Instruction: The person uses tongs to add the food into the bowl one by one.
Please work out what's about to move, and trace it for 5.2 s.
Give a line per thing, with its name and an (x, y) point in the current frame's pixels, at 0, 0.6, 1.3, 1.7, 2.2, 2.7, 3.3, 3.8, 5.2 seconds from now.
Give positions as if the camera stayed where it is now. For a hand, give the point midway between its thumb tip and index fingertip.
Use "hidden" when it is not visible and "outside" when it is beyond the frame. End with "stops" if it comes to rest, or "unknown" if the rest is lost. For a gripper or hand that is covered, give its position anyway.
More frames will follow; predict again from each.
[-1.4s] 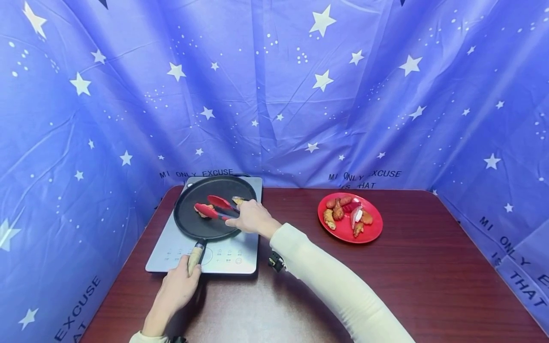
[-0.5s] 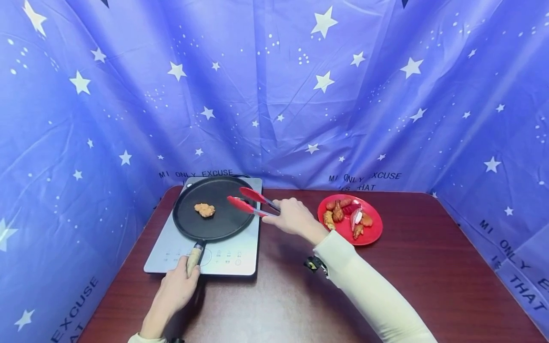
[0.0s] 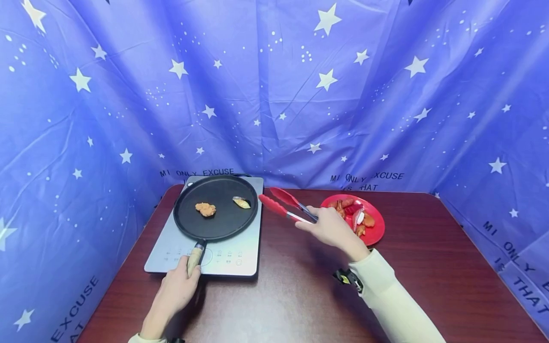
red kitchen tongs: (288, 208) (331, 217) (356, 219) (355, 219) (352, 222) (353, 223) (353, 219) (352, 219) (347, 215)
brown chicken drumstick: (340, 210) (340, 210) (340, 210) (340, 210) (340, 210) (339, 208) (339, 202) (337, 199) (327, 193)
right hand: (307, 223) (347, 227) (372, 232) (371, 234) (369, 240) (370, 241) (371, 235) (370, 234) (364, 226)

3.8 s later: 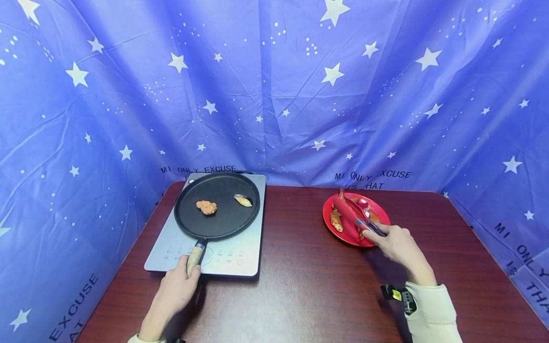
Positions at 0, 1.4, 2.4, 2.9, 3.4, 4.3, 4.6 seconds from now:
red kitchen tongs: (357, 219) (352, 216) (339, 219) (333, 220) (325, 223) (306, 221) (297, 220)
brown chicken drumstick: (341, 199) (331, 193) (315, 196) (309, 196) (300, 200) (281, 199) (272, 200)
right hand: (376, 235) (369, 228) (357, 231) (352, 233) (343, 240) (323, 237) (314, 234)

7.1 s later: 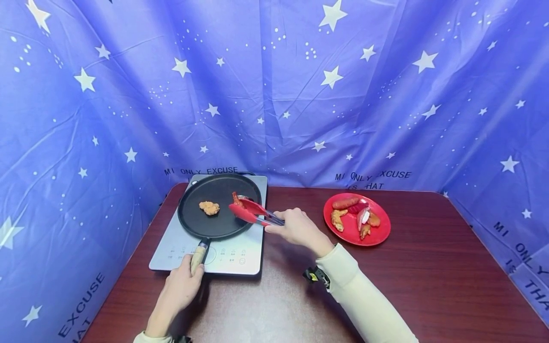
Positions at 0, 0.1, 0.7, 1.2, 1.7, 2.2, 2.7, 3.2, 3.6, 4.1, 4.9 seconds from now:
red kitchen tongs: (256, 213) (255, 213) (249, 213) (245, 212) (242, 211) (238, 209) (234, 208) (232, 206) (232, 204) (231, 202) (238, 201)
brown chicken drumstick: (237, 201) (236, 201) (232, 202) (229, 202) (227, 202) (224, 201) (220, 201) stops
right hand: (274, 225) (273, 227) (271, 227) (267, 226) (263, 223) (258, 221) (253, 220) (252, 217) (250, 216) (248, 213) (254, 210)

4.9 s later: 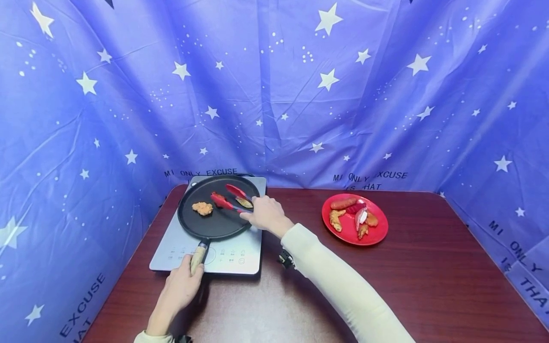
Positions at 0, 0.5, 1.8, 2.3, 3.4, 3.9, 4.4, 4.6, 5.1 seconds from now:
red kitchen tongs: (238, 201) (256, 198) (339, 219) (351, 223) (355, 227) (358, 228) (362, 226) (366, 225) (371, 223)
golden chicken wing: (335, 219) (335, 219) (335, 219) (335, 219) (339, 217) (342, 216) (345, 215) (349, 214) (351, 210)
right hand: (253, 210) (278, 212) (357, 230) (370, 238) (374, 245) (378, 244) (383, 242) (385, 240) (391, 238)

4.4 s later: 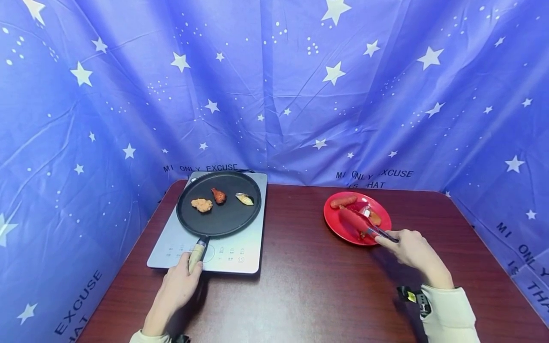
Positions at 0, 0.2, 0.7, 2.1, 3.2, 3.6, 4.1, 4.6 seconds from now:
red kitchen tongs: (365, 227) (370, 226) (375, 223) (380, 227) (369, 227) (363, 222) (348, 215) (331, 210)
golden chicken wing: (349, 215) (353, 214) (355, 210) (359, 209) (350, 209) (343, 206) (327, 198) (310, 195)
right hand: (387, 243) (389, 241) (396, 239) (399, 240) (389, 239) (384, 236) (368, 227) (351, 222)

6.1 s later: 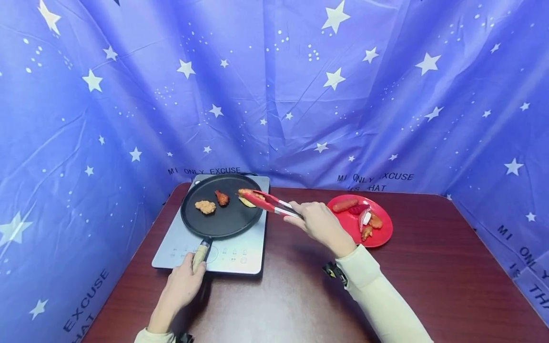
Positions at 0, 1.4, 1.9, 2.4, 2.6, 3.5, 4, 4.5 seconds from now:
red kitchen tongs: (272, 205) (245, 199) (236, 197) (230, 198) (228, 199) (222, 200) (223, 200) (227, 192)
golden chicken wing: (252, 195) (228, 192) (221, 191) (216, 193) (215, 195) (212, 195) (212, 198) (213, 200)
right hand: (294, 217) (266, 210) (256, 206) (249, 207) (247, 207) (240, 208) (241, 208) (245, 199)

